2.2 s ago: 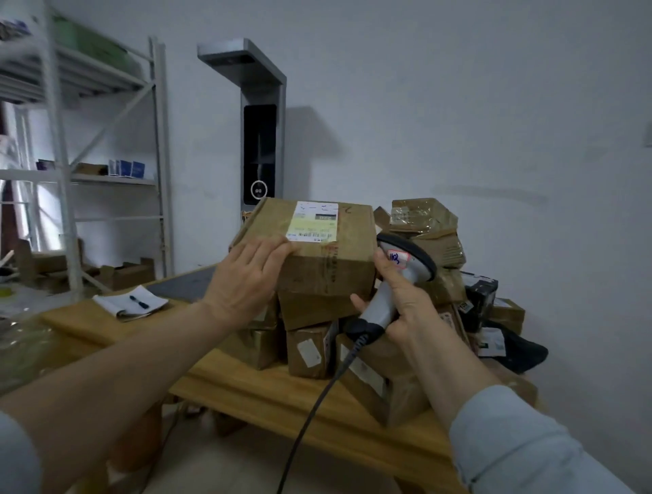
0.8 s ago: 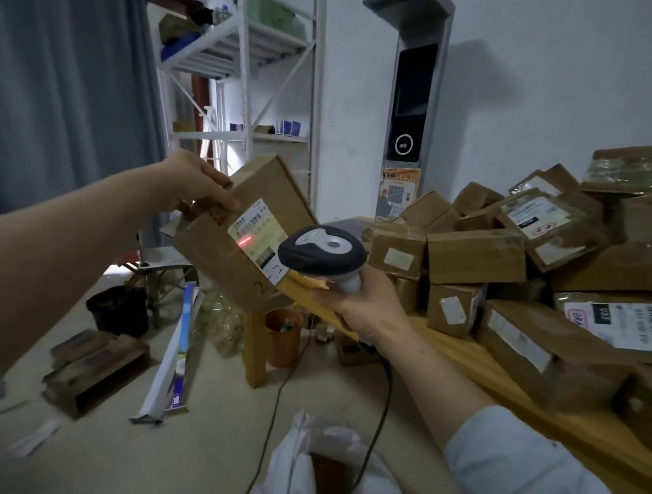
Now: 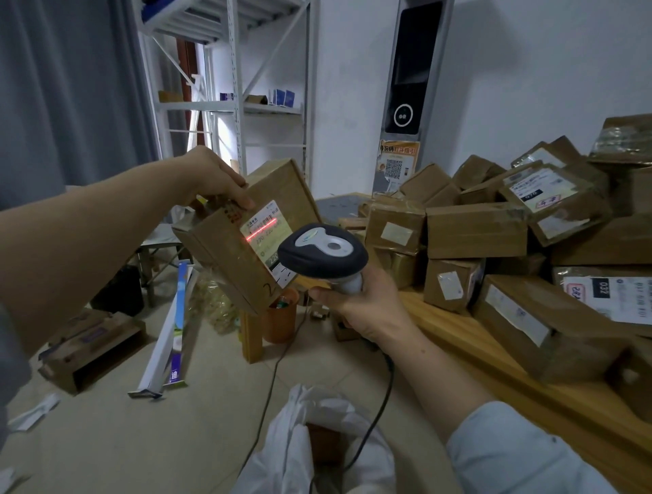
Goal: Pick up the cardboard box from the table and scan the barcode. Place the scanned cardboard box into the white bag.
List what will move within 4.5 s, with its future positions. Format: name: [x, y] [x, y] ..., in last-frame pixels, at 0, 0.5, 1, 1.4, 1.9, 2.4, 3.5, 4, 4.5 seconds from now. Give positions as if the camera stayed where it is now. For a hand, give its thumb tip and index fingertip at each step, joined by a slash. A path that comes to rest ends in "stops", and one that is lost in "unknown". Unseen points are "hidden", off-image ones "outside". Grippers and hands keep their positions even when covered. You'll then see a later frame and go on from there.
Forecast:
handheld barcode scanner: [328, 261] [368, 301] [388, 404] [406, 423] [420, 411] [378, 414] [366, 399] [431, 341] [497, 250]
wide cardboard box with yellow-white label: [252, 234] [260, 284] [315, 388] [338, 405] [371, 423] [339, 445] [304, 471] [304, 471] hidden
white woven bag: [314, 446] [314, 446] [314, 446] [314, 446] [317, 440] [294, 435] [287, 475] [314, 416] [314, 416]
left hand: [253, 210]/[246, 191] [259, 245]/[243, 239] [293, 363]/[278, 370] [316, 373]/[308, 387] [312, 445]/[311, 446] [272, 431]/[269, 429] [294, 406]/[288, 400] [370, 287]/[357, 273] [394, 199]/[388, 216]
right hand: [308, 286]/[324, 256] [337, 316]/[349, 315] [359, 396]/[358, 408] [374, 419]/[381, 427] [392, 408]/[407, 419] [355, 412]/[377, 421] [351, 394]/[351, 402] [405, 342]/[409, 343] [463, 252]/[466, 251]

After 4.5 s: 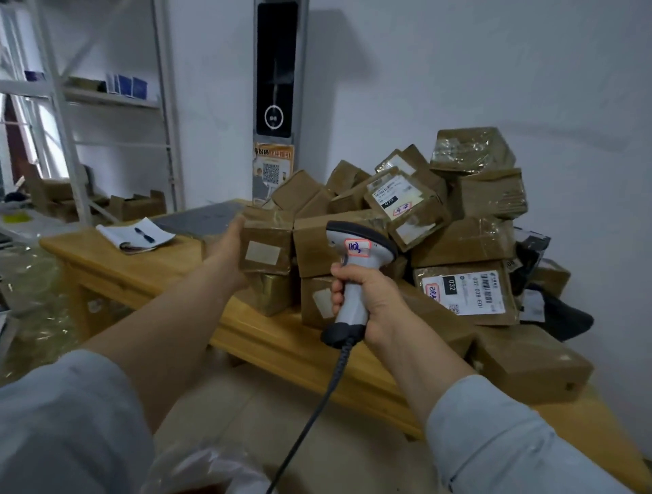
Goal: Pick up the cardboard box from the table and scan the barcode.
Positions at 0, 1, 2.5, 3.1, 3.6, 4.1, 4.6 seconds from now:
handheld barcode scanner: [358, 270] [346, 279] [405, 285] [407, 294] [393, 292] [302, 300] [255, 309]
taped cardboard box with pale label: [267, 242] [247, 237] [308, 269] [303, 274] [290, 276] [183, 258] [156, 266]
left hand: [248, 216]/[247, 236] [223, 217]/[226, 236] [245, 344]/[259, 270] [229, 334]/[233, 249] [243, 278]/[231, 285] [165, 302]/[122, 275] [157, 310]/[85, 294]
right hand: [325, 276]/[328, 274] [319, 283]/[323, 286] [379, 262]/[379, 277] [370, 291]/[395, 299] [349, 297]/[370, 292] [280, 278]/[269, 299] [217, 290]/[225, 311]

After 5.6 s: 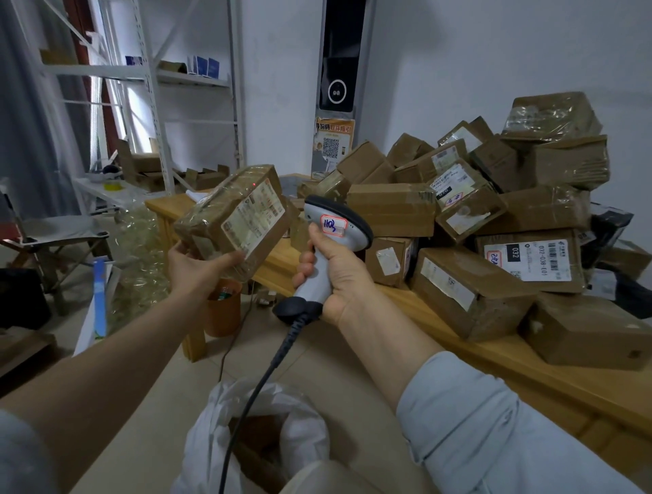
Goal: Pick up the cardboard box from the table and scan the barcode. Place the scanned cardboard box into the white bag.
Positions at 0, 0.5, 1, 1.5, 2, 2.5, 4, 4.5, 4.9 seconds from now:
handheld barcode scanner: [330, 247] [317, 330] [325, 375] [306, 377] [306, 382] [304, 384] [512, 247] [536, 193] [529, 188]
taped cardboard box with pale label: [236, 222] [222, 313] [261, 407] [266, 402] [266, 419] [253, 434] stops
left hand: [245, 252]/[190, 242] [221, 336]/[203, 332] [257, 423]/[242, 378] [271, 409]/[271, 377] [261, 413]/[279, 390] [235, 426]/[240, 408] [430, 216]/[415, 189] [474, 186]/[472, 162] [479, 187]/[487, 183]
right hand: [301, 225]/[305, 243] [290, 330]/[297, 335] [308, 378]/[311, 380] [293, 382]/[297, 379] [292, 387]/[295, 386] [291, 387]/[294, 387] [477, 249]/[482, 252] [500, 193]/[503, 198] [499, 187]/[503, 186]

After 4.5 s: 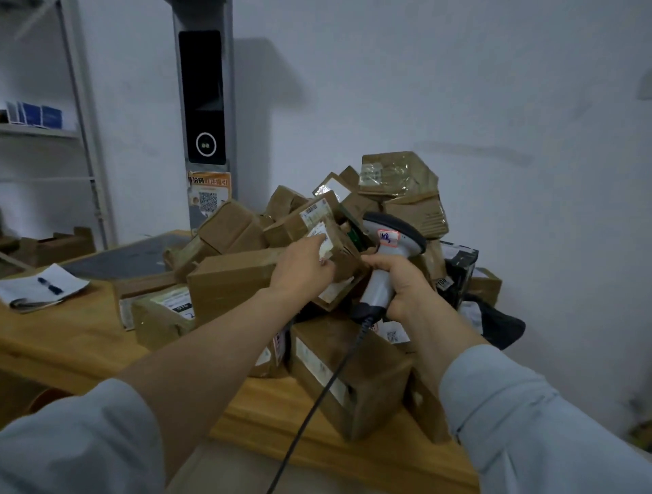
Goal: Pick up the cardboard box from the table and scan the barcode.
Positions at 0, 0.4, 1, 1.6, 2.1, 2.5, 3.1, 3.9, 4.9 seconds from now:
handheld barcode scanner: [387, 257] [381, 251] [413, 252] [403, 256] [313, 253] [274, 245] [237, 248] [132, 390] outside
cardboard box with 070 label: [337, 257] [335, 253] [355, 197] [312, 184] [223, 195] [183, 206] [163, 208] [13, 320] outside
left hand: [327, 255]/[324, 227] [333, 256]/[342, 248] [332, 232]/[301, 202] [297, 255]/[299, 244] [204, 261]/[179, 241] [161, 274]/[134, 252] [140, 278]/[103, 253] outside outside
right hand: [352, 262]/[361, 262] [352, 254]/[359, 248] [375, 250]/[392, 240] [361, 240]/[362, 243] [272, 250]/[281, 262] [220, 257]/[240, 265] [182, 258]/[203, 273] [64, 416]/[86, 417] outside

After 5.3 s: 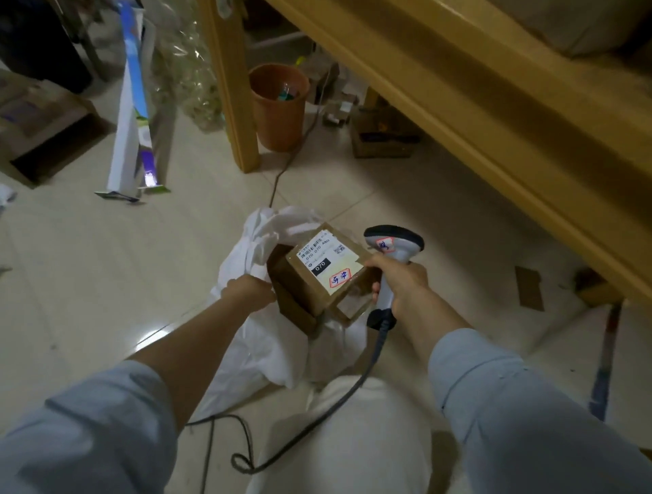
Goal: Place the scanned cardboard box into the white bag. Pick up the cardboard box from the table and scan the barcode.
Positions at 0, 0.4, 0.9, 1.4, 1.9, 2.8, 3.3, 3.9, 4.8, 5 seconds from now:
handheld barcode scanner: [391, 260] [349, 251] [346, 251] [433, 259] hidden hidden hidden hidden hidden hidden
cardboard box with 070 label: [330, 267] [306, 269] [314, 296] stops
white woven bag: [275, 311] [263, 281] [269, 286] hidden hidden hidden hidden hidden hidden hidden
left hand: [275, 295]/[269, 290] [236, 269]/[238, 274] [260, 279]/[255, 282] [327, 233]/[314, 206] unknown
right hand: [364, 263]/[377, 267] [327, 255]/[337, 260] [324, 255]/[329, 262] [400, 255]/[400, 264] unknown

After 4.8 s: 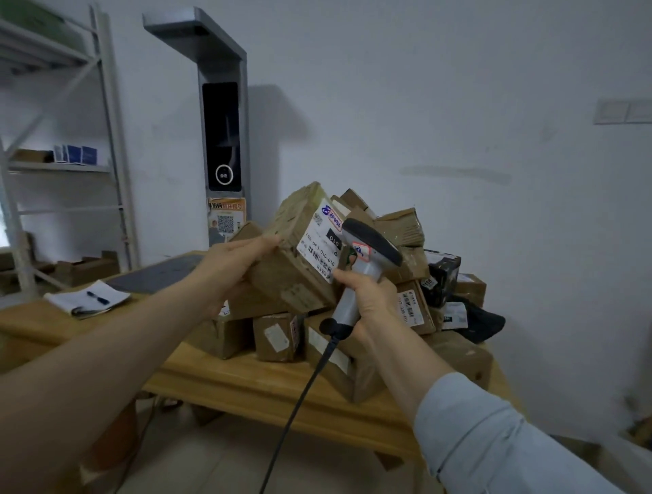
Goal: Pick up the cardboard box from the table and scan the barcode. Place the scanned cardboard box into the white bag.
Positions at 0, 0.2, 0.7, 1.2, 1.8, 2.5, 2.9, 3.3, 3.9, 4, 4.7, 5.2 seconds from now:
handheld barcode scanner: [363, 265] [339, 267] [245, 299] [198, 317] [202, 318] [248, 356] [211, 456] [228, 488] outside outside outside outside
yellow-taped cardboard box with 010 label: [304, 247] [271, 261] [123, 288] [90, 321] [100, 324] [115, 381] outside outside outside outside outside outside
left hand: [279, 240]/[274, 245] [279, 233]/[258, 238] [159, 213]/[128, 218] [133, 248]/[99, 252] [138, 249]/[107, 251] [85, 319]/[80, 342] [43, 466]/[53, 483] [86, 493]/outside outside outside outside outside
right hand: [331, 275]/[347, 273] [306, 281]/[321, 274] [229, 335]/[239, 324] [179, 361]/[191, 347] [181, 357]/[198, 351] [205, 380]/[219, 363] [167, 468]/[173, 469] outside outside outside outside outside

